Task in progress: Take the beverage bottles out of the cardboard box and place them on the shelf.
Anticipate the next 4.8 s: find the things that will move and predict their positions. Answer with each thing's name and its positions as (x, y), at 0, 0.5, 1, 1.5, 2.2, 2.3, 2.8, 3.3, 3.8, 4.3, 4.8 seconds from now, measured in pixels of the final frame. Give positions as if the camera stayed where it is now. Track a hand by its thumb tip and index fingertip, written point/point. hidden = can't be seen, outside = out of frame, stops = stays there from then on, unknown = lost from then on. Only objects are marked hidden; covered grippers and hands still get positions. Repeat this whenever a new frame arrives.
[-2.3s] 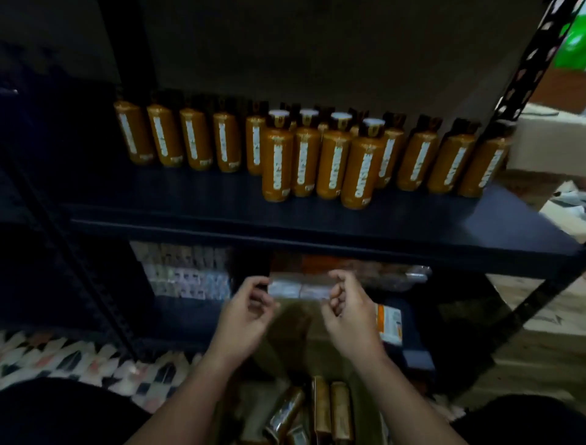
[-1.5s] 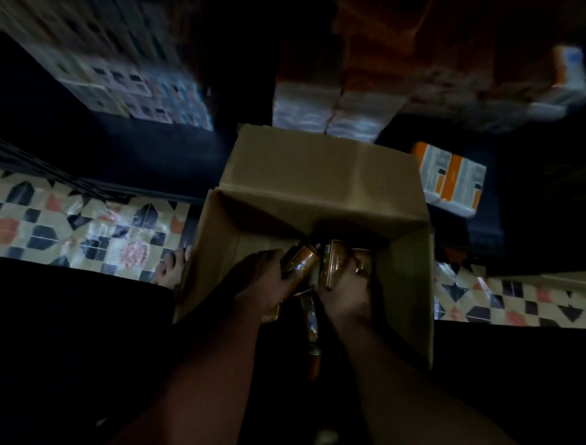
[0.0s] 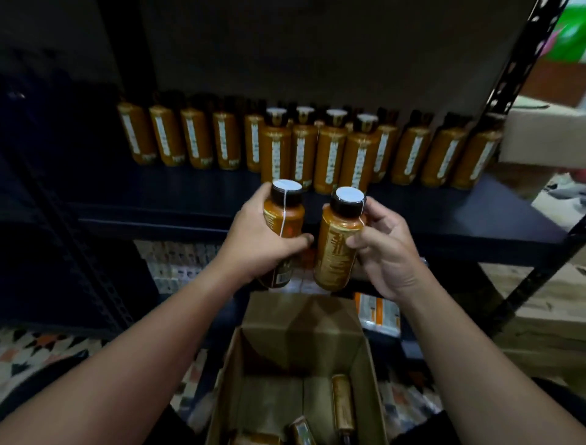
brown Oatside bottle: (283, 234) (292, 155) (296, 157) (295, 151) (283, 154) (283, 155) (282, 155) (283, 155) (242, 144) stops
brown Oatside bottle: (340, 240) (344, 171) (345, 171) (345, 176) (345, 179) (344, 177) (342, 177) (337, 175) (320, 171) (310, 167) (309, 168)
left hand: (313, 239)/(295, 196) (326, 169)/(294, 129) (296, 196)/(291, 158) (306, 193)/(282, 152) (295, 189)/(266, 153) (294, 190)/(265, 153) (294, 189)/(265, 152) (295, 188)/(266, 152) (258, 179)/(228, 145) (255, 170)/(226, 136) (256, 170)/(226, 139)
right hand: (348, 244)/(335, 205) (347, 174)/(348, 139) (335, 196)/(352, 152) (333, 199)/(350, 157) (334, 206)/(351, 158) (325, 203)/(352, 156) (318, 202)/(355, 152) (310, 194)/(361, 149) (304, 188)/(339, 146) (290, 183)/(327, 140) (291, 181)/(328, 143)

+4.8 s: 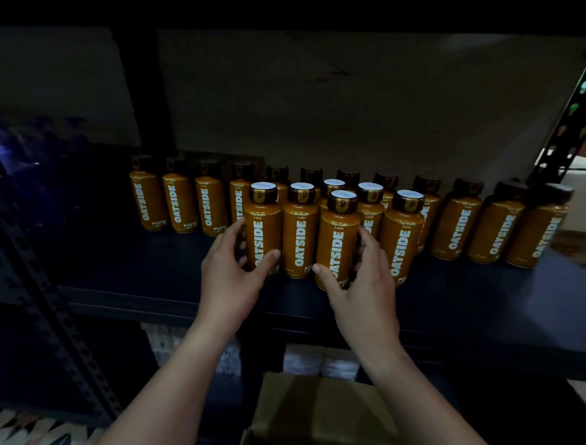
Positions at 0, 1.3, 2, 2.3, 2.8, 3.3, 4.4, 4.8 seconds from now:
brown Oatside bottle: hidden outside outside outside outside (367, 410) (478, 258) (475, 258)
brown Oatside bottle: hidden outside outside outside outside (417, 441) (541, 270) (539, 270)
left hand: (275, 251)/(243, 214) outside outside outside outside (406, 414)/(381, 371) (517, 259)/(475, 214) (476, 264)/(468, 214)
right hand: (317, 267)/(362, 223) outside outside outside outside outside/(407, 385) (529, 284)/(533, 236) (516, 291)/(545, 243)

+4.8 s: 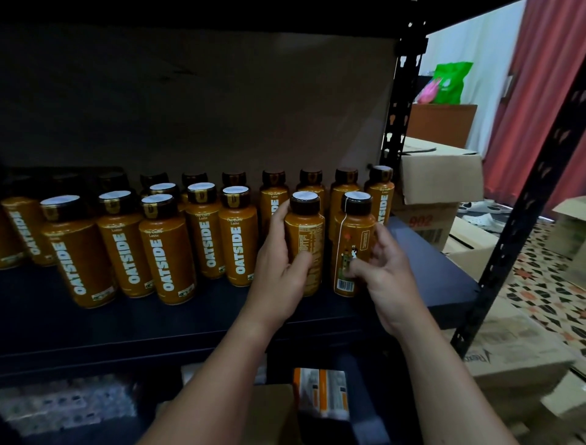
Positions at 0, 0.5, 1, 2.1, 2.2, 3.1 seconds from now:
brown Oatside bottle: (353, 245) (353, 244) (354, 243) (345, 238) (342, 238) (336, 236)
left hand: (306, 248)/(293, 202) (324, 258)/(297, 202) (331, 255)/(292, 207) (318, 252)/(280, 206) (318, 252)/(279, 204) (313, 251)/(274, 201)
right hand: (344, 267)/(356, 220) (339, 267)/(357, 220) (340, 268)/(362, 218) (326, 274)/(351, 222) (322, 271)/(349, 220) (318, 271)/(350, 219)

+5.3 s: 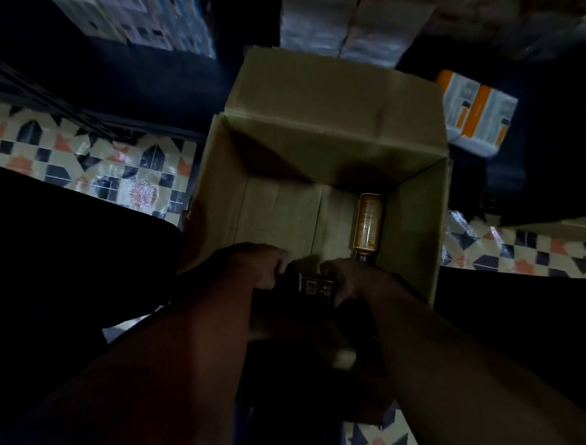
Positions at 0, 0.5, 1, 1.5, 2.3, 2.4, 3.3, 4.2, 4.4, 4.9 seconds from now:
brown Oatside bottle: hidden (276, 255) (312, 91) hidden hidden hidden hidden hidden hidden hidden
brown Oatside bottle: (319, 287) (331, 256) (411, 110) hidden hidden hidden hidden hidden hidden hidden
left hand: (261, 280)/(278, 275) (274, 272)/(279, 243) (313, 123)/(343, 27) unknown
right hand: (334, 309)/(324, 280) (338, 282)/(342, 246) (398, 148)/(477, 35) unknown

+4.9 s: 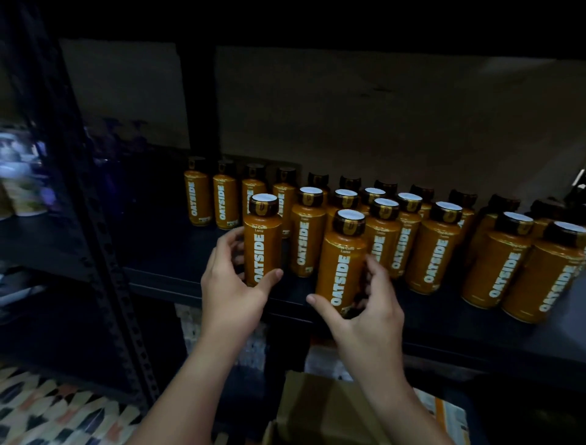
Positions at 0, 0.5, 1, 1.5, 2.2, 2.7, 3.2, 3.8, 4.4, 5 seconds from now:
brown Oatside bottle: (263, 241) (232, 219) (237, 217) (237, 215) (223, 215) stops
brown Oatside bottle: (342, 262) (263, 234) (267, 230) (268, 228) (254, 227) stops
brown Oatside bottle: outside outside outside outside outside outside outside outside outside (502, 280)
left hand: (282, 273)/(248, 228) (241, 244)/(216, 212) (235, 243)/(212, 204) (237, 246)/(189, 194) (293, 437)/(293, 394) outside/(287, 413) outside/(290, 411) outside/(289, 412) (311, 414)/(319, 389) (375, 313)/(371, 308)
right hand: (310, 301)/(362, 252) (229, 263)/(275, 220) (239, 257)/(277, 213) (249, 268)/(281, 221) outside/(364, 426) outside outside outside outside (446, 258)/(497, 249)

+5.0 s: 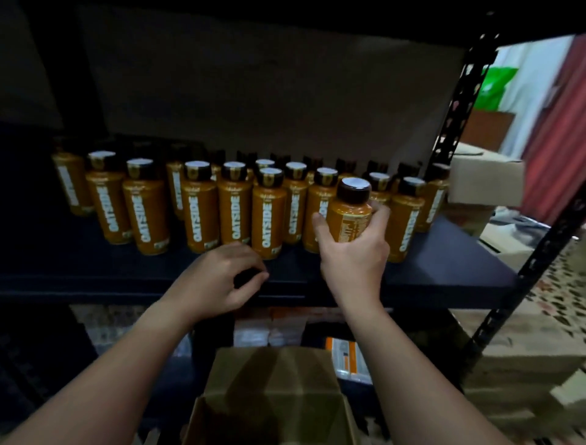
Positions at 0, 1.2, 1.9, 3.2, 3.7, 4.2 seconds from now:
brown Oatside bottle: (146, 207) (146, 207) (146, 207) (146, 207) (146, 207) (161, 209)
brown Oatside bottle: (347, 225) (336, 227) stops
left hand: (266, 273)/(266, 271) (273, 279)/(266, 271) (271, 286)/(266, 273) (272, 283)/(268, 270) (183, 236)/(167, 255) (154, 220)/(115, 183)
right hand: (316, 215)/(355, 202) (320, 241)/(344, 216) (310, 243)/(348, 217) (307, 233)/(358, 215) (287, 234)/(334, 208) (171, 202)/(184, 148)

